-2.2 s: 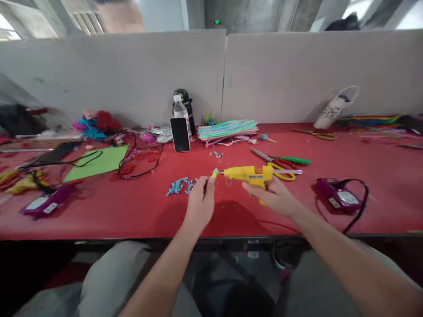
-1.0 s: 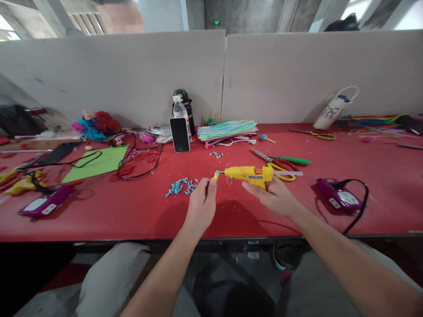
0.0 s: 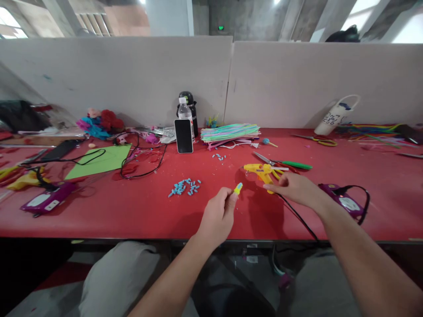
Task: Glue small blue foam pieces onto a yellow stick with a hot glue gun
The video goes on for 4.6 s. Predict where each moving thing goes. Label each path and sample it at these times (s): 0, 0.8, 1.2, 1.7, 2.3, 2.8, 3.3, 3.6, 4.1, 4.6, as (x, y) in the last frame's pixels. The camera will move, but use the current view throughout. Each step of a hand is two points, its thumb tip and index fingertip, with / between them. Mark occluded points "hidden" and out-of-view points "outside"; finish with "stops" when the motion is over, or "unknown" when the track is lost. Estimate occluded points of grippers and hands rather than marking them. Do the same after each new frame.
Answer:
yellow-tipped craft stick: (237, 189) (230, 189) (225, 186) (221, 184) (218, 180) (225, 185) (228, 186) (228, 184) (233, 188) (235, 189)
small blue foam piece: hidden hidden hidden (187, 183) (232, 188) (234, 189) (237, 191) (241, 185) stops
left hand: (236, 195)/(235, 204) (226, 197)/(231, 202) (223, 195)/(228, 199) (218, 191)/(224, 196) (223, 186)/(223, 189) (230, 191)/(233, 196) (234, 191)/(231, 201) (226, 188)/(231, 195) (233, 192)/(232, 203) (235, 194)/(232, 205)
right hand: (266, 187)/(282, 190) (184, 191)/(183, 190) (182, 192)/(182, 194) (190, 183)/(187, 182) (235, 186)/(234, 191) (235, 190)/(235, 195) (237, 193)/(238, 198) (245, 183)/(244, 186) stops

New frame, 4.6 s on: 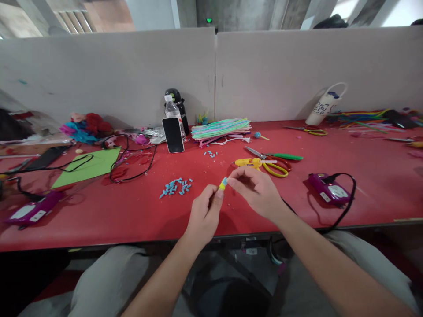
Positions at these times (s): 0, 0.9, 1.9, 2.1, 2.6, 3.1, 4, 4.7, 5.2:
yellow-tipped craft stick: (222, 187) (222, 187) (224, 188) (224, 188) (226, 189) (226, 189) (226, 190) (217, 180) (207, 176)
left hand: (222, 192)/(221, 202) (223, 192)/(219, 204) (223, 194)/(223, 202) (224, 194)/(223, 203) (225, 195)/(223, 205) (226, 193)/(224, 205) (226, 194)/(222, 207) (214, 184)/(222, 194) (206, 180)/(209, 191)
right hand: (229, 180)/(230, 182) (231, 185)/(229, 183) (228, 187)/(225, 185) (229, 186)/(226, 185) (229, 186)/(227, 187) (230, 187)/(227, 186) (230, 186)/(228, 187) (258, 191)/(274, 196) (239, 173)/(240, 173)

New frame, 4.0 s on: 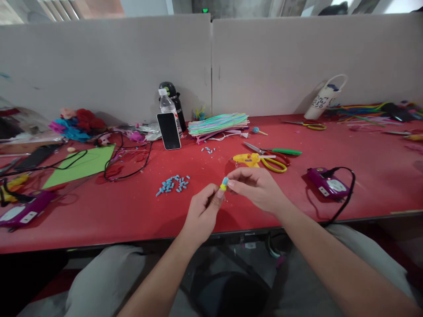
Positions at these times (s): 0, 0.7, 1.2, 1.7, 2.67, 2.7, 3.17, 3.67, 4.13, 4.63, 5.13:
yellow hot glue gun: (249, 159) (249, 159) (241, 159) (235, 172) (235, 172) (235, 172) (236, 171) (241, 160) stops
yellow-tipped craft stick: (223, 187) (214, 177) (204, 173) (201, 171) (201, 172) (201, 172) (202, 171) (209, 175) (216, 180) (203, 181) (189, 176)
left hand: (223, 191)/(219, 205) (211, 181)/(219, 191) (202, 177)/(206, 189) (200, 176)/(203, 186) (200, 176)/(203, 185) (200, 176)/(203, 185) (200, 176)/(204, 186) (207, 180)/(211, 190) (213, 186)/(218, 197) (198, 189)/(212, 196) (185, 183)/(201, 189)
right hand: (227, 183)/(225, 184) (256, 187)/(272, 192) (236, 169)/(238, 169) (228, 181)/(223, 178) (230, 182)/(225, 182) (230, 182)/(225, 181) (231, 180)/(229, 183) (235, 170)/(242, 173) (238, 187)/(250, 190) (168, 196)/(169, 194) (179, 187)/(183, 188)

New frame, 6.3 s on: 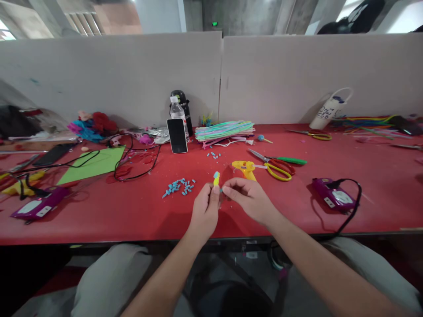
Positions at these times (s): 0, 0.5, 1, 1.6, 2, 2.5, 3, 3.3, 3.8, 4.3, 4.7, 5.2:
yellow-tipped craft stick: (216, 180) (218, 183) (224, 186) (225, 188) (226, 188) (227, 188) (226, 188) (227, 188) (228, 190) (229, 191) (229, 191) (216, 179)
small blue foam piece: (223, 188) (226, 186) (228, 183) (229, 183) (229, 182) (231, 182) (230, 182) (230, 182) (232, 184) (232, 185) (232, 185) hidden
left hand: (219, 187)/(218, 201) (221, 188)/(222, 200) (223, 191)/(225, 203) (225, 192)/(225, 205) (226, 193)/(226, 206) (226, 193)/(224, 206) (226, 193)/(225, 206) (227, 193)/(224, 207) (227, 195)/(228, 207) (228, 195)/(228, 207) (227, 195)/(228, 208) (216, 183)/(222, 188)
right hand: (222, 190)/(223, 193) (229, 183)/(230, 189) (232, 182)/(232, 185) (234, 180)/(232, 183) (234, 180)/(234, 182) (236, 180)/(234, 178) (235, 183)/(234, 183) (235, 183)/(234, 183) (235, 186)/(229, 182) (233, 188)/(231, 183) (233, 188)/(230, 182) (255, 188)/(267, 195)

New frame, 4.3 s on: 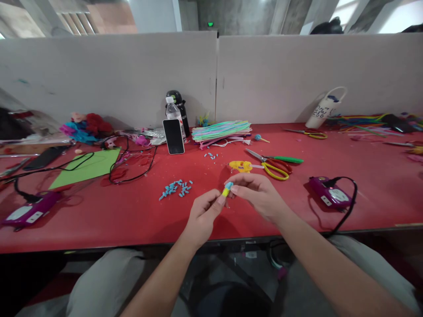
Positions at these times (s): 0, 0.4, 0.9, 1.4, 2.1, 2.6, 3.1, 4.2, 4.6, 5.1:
yellow hot glue gun: (243, 166) (243, 166) (243, 166) (244, 165) (239, 182) (240, 182) (241, 181) (245, 175) (243, 171) (236, 174)
yellow-tipped craft stick: (226, 192) (226, 192) (213, 180) (208, 178) (205, 177) (205, 177) (205, 177) (206, 177) (213, 181) (217, 184)
left hand: (225, 196)/(226, 209) (224, 197)/(225, 209) (213, 185)/(219, 189) (208, 182)/(210, 195) (203, 181)/(202, 197) (202, 181)/(204, 196) (202, 181)/(204, 196) (202, 182)/(205, 196) (209, 186)/(212, 200) (213, 190)/(219, 203)
right hand: (230, 189)/(227, 184) (230, 189)/(227, 183) (252, 188)/(265, 195) (238, 176)/(237, 173) (232, 190)/(235, 195) (233, 191)/(236, 196) (232, 191)/(235, 196) (236, 182)/(237, 186) (236, 178)/(240, 178) (238, 205)/(244, 210)

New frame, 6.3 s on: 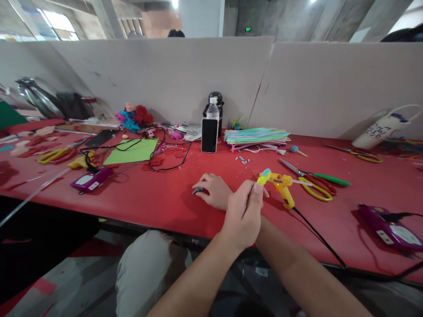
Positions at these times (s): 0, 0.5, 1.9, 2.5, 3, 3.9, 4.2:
yellow-tipped craft stick: (263, 179) (262, 180) (254, 179) (254, 180) (259, 181) (263, 187) (265, 189)
small blue foam piece: hidden (207, 181) (265, 192) (262, 191) (263, 195) (272, 186) (273, 185)
left hand: (259, 185)/(266, 199) (260, 186)/(267, 199) (254, 184)/(257, 196) (257, 188)/(252, 202) (259, 188)/(254, 203) (264, 193)/(261, 206) (265, 195)/(261, 207)
right hand: (197, 193)/(193, 188) (205, 182)/(203, 182) (266, 191)/(266, 194) (263, 192)/(262, 197) (267, 194)/(265, 199) (279, 186)/(277, 190) (280, 185)/(278, 188)

